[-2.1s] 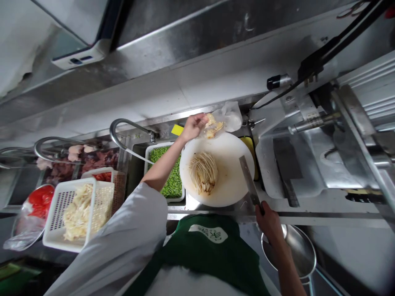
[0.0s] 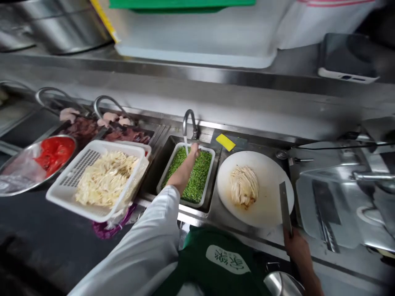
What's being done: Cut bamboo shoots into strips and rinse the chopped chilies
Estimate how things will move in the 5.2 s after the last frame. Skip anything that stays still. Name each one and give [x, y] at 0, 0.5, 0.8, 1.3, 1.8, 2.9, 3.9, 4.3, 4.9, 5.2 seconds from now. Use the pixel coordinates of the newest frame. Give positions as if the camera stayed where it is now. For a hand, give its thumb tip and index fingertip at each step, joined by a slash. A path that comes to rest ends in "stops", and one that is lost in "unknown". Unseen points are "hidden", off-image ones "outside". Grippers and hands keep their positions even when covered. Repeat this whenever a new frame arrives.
steel cleaver: [285, 207] [285, 207] [286, 207] [286, 208] [288, 205] [272, 194] [270, 190] [262, 182] [255, 189] [251, 188]
bunch of pale bamboo shoots: [244, 186] [244, 186] [245, 186] [244, 186] [249, 187] [251, 191] [252, 193] [252, 191] stops
right hand: [286, 231]/[284, 235] [286, 230]/[284, 234] [287, 230]/[285, 233] [287, 230]/[285, 233] [289, 231]/[287, 233] [273, 218]/[271, 219] [282, 219]/[280, 221] [273, 203]/[272, 206] [271, 215]/[271, 217] [266, 213]/[265, 214]

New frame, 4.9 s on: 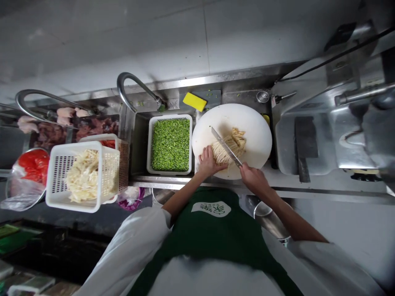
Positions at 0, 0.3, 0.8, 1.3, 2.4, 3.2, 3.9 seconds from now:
steel cleaver: [226, 147] [224, 147] [225, 146] [225, 144] [227, 148] [267, 157] [268, 157]
left hand: [226, 166]/[212, 146] [229, 167]/[216, 147] [233, 168]/[221, 146] [215, 153]/[217, 142] unknown
right hand: [241, 169]/[243, 170] [238, 167]/[239, 168] [238, 162]/[240, 163] [237, 162]/[240, 164] [238, 163]/[239, 169] [269, 177]/[268, 181] [269, 177]/[267, 180]

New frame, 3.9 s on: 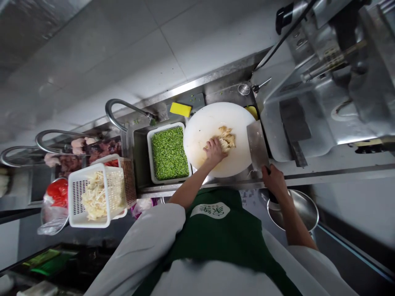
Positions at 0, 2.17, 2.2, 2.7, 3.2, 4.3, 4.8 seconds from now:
steel cleaver: [258, 147] [227, 141] [227, 141] [256, 156] [243, 143] hidden [149, 230]
bunch of pale bamboo shoots: [222, 142] [96, 197] stops
brownish bamboo shoot ends: [228, 136] [228, 136] [228, 136] [228, 136] [228, 136] [125, 244] [91, 245]
left hand: [226, 154]/[218, 140] [90, 184]/[78, 184] [96, 181]/[87, 179] [218, 129]/[218, 122] [207, 147]/[202, 138] [132, 236]/[128, 232] [92, 241]/[96, 236]

